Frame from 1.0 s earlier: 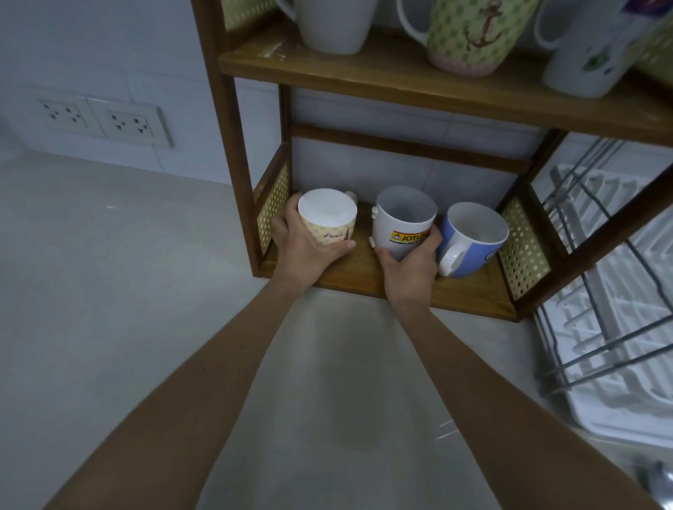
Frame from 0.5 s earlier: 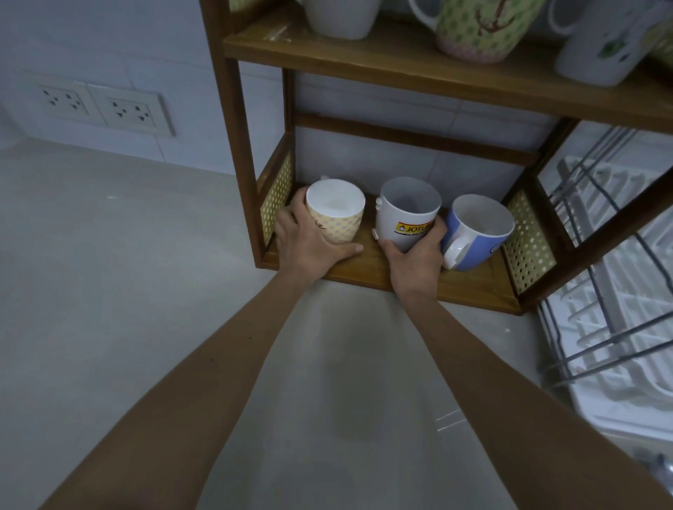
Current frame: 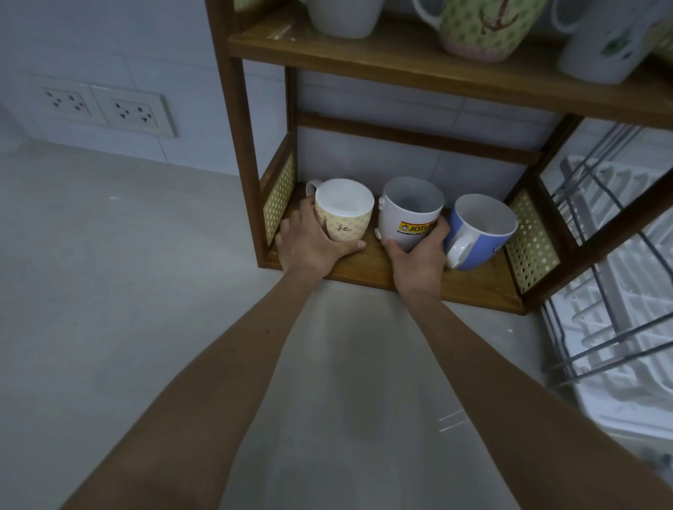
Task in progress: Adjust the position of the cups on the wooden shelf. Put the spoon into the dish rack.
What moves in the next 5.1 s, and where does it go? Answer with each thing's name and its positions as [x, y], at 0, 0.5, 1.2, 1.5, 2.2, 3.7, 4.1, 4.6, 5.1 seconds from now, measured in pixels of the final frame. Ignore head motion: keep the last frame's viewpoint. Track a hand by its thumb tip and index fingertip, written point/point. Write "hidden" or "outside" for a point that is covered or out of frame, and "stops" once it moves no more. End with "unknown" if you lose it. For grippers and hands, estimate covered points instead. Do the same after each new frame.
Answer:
blue cartoon face mug: [480, 231] [480, 231] [480, 231] [480, 231] [478, 232] [490, 234] stops
left hand: [363, 242]/[310, 198] [356, 233]/[301, 200] [351, 231]/[300, 202] [351, 234]/[300, 201] [382, 341]/[341, 299] [384, 344]/[345, 303] [384, 343]/[345, 302] [389, 350]/[352, 305] [452, 485]/[458, 458]
right hand: [386, 237]/[435, 213] [385, 237]/[435, 212] [380, 229]/[432, 220] [378, 231]/[432, 220] [479, 257]/[513, 235] [459, 250]/[517, 228] [460, 248]/[520, 230] [475, 305]/[497, 277] [569, 473]/[547, 443]

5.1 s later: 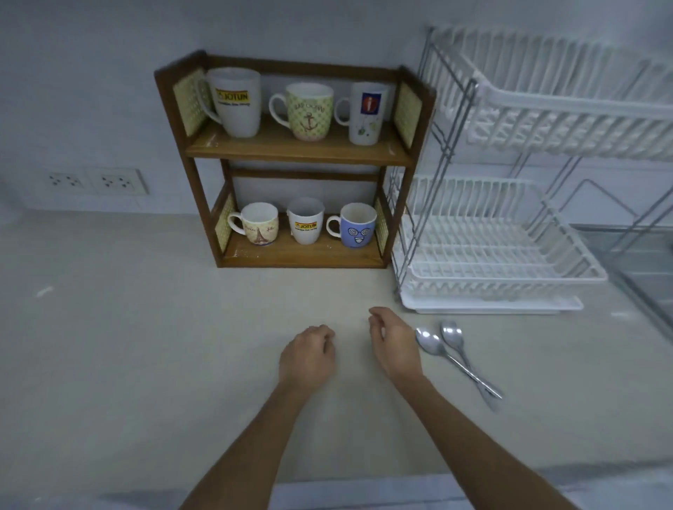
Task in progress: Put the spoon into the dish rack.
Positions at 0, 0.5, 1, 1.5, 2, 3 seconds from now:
metal spoon: [455, 362] [455, 362] [446, 364] [417, 360] [438, 367] [426, 264]
metal spoon: [468, 364] [468, 364] [468, 364] [464, 366] [484, 362] [461, 257]
left hand: [329, 343]/[336, 335] [438, 395]/[444, 388] [469, 375]/[463, 365] [442, 376]/[434, 365] [470, 367]/[469, 364] [446, 258]/[436, 260]
right hand: [380, 323]/[374, 316] [495, 380]/[483, 378] [500, 370]/[496, 373] [476, 374]/[478, 374] [495, 364]/[497, 354] [464, 256]/[469, 256]

